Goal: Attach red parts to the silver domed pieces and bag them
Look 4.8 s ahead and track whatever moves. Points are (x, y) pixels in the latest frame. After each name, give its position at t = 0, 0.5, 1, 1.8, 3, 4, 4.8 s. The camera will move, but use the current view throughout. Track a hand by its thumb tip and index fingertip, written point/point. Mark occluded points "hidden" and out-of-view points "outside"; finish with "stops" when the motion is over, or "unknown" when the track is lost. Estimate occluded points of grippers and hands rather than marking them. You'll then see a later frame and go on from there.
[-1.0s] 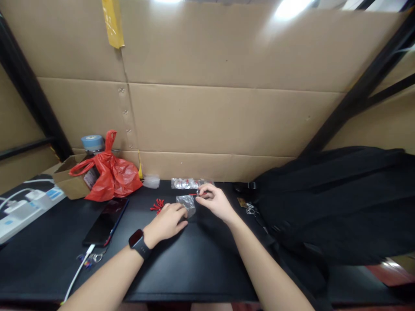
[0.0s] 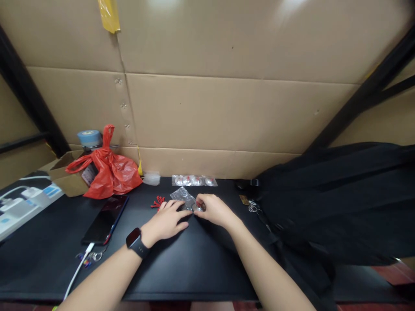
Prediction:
silver domed piece with red pin: (199, 206) (198, 208) (192, 207) (190, 205) (183, 196) stops
left hand: (187, 224)/(194, 213) (187, 227)/(194, 217) (186, 228)/(195, 218) (186, 227)/(194, 215) (184, 219)/(189, 215) (179, 204)/(179, 207) (177, 202)/(182, 189)
right hand: (196, 213)/(198, 208) (196, 214)/(195, 210) (196, 213)/(192, 211) (196, 207)/(193, 203) (188, 206)/(186, 202) (191, 202)/(190, 202) (190, 203)/(187, 194)

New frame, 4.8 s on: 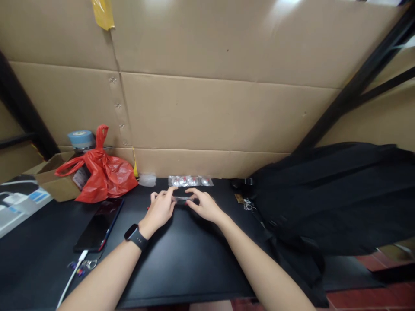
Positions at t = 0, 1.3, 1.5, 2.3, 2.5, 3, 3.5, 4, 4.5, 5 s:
small clear plastic bag: (182, 199) (183, 199) (181, 199) (201, 181) (201, 181) (205, 181) stops
silver domed piece: hidden hidden hidden (209, 202) (209, 202) (208, 201) (208, 201) (208, 202) (194, 205) (177, 205)
small red pin: hidden hidden hidden hidden hidden hidden (155, 204) (173, 199) (174, 205) (173, 201)
left hand: (174, 203)/(179, 190) (177, 200)/(175, 188) (177, 200)/(173, 188) (153, 197)/(156, 195) (158, 207)/(159, 203) (152, 203)/(161, 203) (155, 204)/(157, 207) (171, 198)/(170, 200) (175, 202)/(176, 200) (173, 197)/(174, 196)
right hand: (188, 204)/(184, 195) (188, 199)/(191, 189) (188, 199)/(190, 189) (205, 180)/(207, 174) (205, 182)/(207, 179) (209, 207)/(208, 194) (206, 203)/(204, 194) (206, 204)/(206, 195) (192, 207)/(192, 196) (176, 208)/(177, 194)

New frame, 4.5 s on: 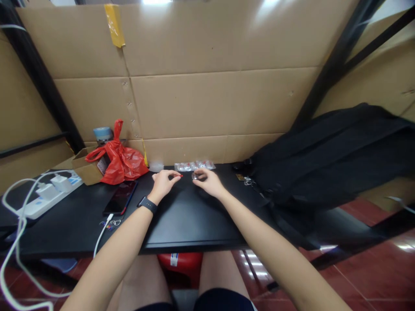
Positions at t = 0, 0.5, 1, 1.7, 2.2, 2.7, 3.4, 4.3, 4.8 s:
silver domed piece: (196, 177) (181, 172) (181, 172) (184, 169) (191, 183) stops
silver domed piece: hidden (213, 180) (213, 180) hidden hidden (211, 180) (184, 169) stops
small red pin: (180, 176) (178, 173) (180, 172) (186, 169) (192, 181) (192, 181) (192, 181) (192, 181) hidden
small red pin: hidden hidden hidden hidden hidden (170, 180) (182, 170) (184, 171) (184, 173)
left hand: (181, 177)/(181, 176) (179, 173)/(179, 173) (181, 174)/(181, 174) (185, 172)/(186, 171) (167, 184)/(168, 184) (170, 178)/(171, 180) (183, 170)/(182, 169) (185, 172)/(182, 171) (185, 174)/(183, 174)
right hand: (195, 180)/(195, 173) (181, 178)/(181, 167) (181, 179)/(182, 169) (189, 173)/(189, 177) (196, 180)/(196, 182) (209, 184)/(206, 176) (181, 176)/(185, 166) (186, 172)/(187, 173) (185, 174)/(187, 177)

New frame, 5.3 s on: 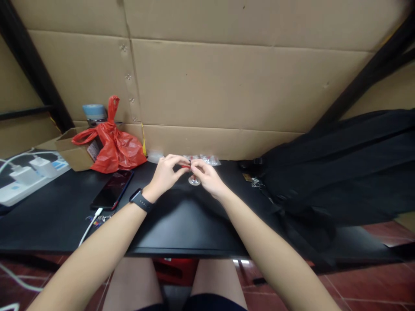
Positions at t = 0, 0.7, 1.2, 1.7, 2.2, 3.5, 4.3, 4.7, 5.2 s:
silver domed piece: (195, 181) (195, 181) (195, 181) (195, 181) (189, 173) hidden hidden hidden hidden
left hand: (188, 168)/(190, 166) (186, 167)/(186, 166) (185, 165)/(188, 163) (185, 174)/(185, 174) (182, 170)/(182, 172) (169, 176)/(169, 178) (170, 174)/(171, 174) (155, 170)/(157, 168) (154, 168)/(157, 168)
right hand: (190, 166)/(190, 171) (187, 169)/(188, 170) (188, 168)/(189, 172) (190, 171)/(191, 169) (190, 173)/(191, 175) (191, 172)/(192, 163) (193, 175)/(192, 164) stops

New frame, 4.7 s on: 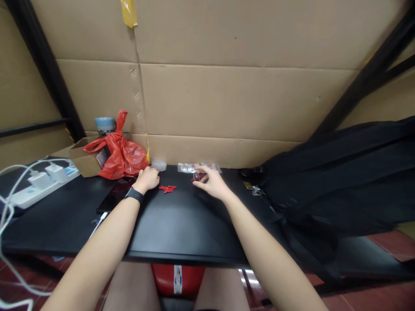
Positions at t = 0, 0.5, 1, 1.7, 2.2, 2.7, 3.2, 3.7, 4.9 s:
silver domed piece: (198, 176) (198, 175) (198, 175) (207, 171) (215, 168) (209, 184) (204, 187) (197, 186) (192, 186)
small clear plastic bag: hidden hidden (159, 165) (164, 163) (202, 188) (195, 182) (194, 183) stops
left hand: (158, 177)/(160, 176) (157, 176)/(160, 176) (155, 178)/(162, 175) (164, 169)/(168, 163) (194, 198)/(197, 201) (198, 201)/(200, 192) (195, 206)/(201, 197) (194, 206)/(201, 197) (187, 184)/(186, 187)
right hand: (194, 183)/(194, 170) (195, 183)/(195, 169) (195, 183)/(195, 169) (200, 178)/(201, 166) (208, 175)/(209, 162) (207, 195)/(204, 183) (204, 195)/(201, 187) (196, 186)/(194, 183) unknown

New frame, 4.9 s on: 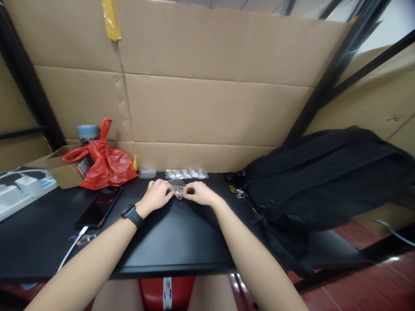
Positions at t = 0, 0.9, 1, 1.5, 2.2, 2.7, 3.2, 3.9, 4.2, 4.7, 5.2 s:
silver domed piece: (180, 193) (181, 189) (181, 189) (182, 190) (177, 188) (184, 183) (194, 171) hidden hidden hidden hidden
small clear plastic bag: (180, 191) (180, 189) (180, 189) (180, 190) (176, 188) (182, 183) (191, 170) (191, 172) stops
small red pin: hidden hidden hidden hidden hidden hidden hidden hidden (160, 193) (161, 184) (169, 186)
left hand: (174, 191)/(173, 194) (172, 191)/(175, 182) (171, 190)/(178, 187) (181, 196)/(181, 191) (175, 192)/(174, 193) (176, 187)/(176, 192) (168, 191)/(170, 186) (160, 193)/(160, 193) (159, 191)/(159, 193) (158, 183)/(159, 184) (169, 185)/(169, 186)

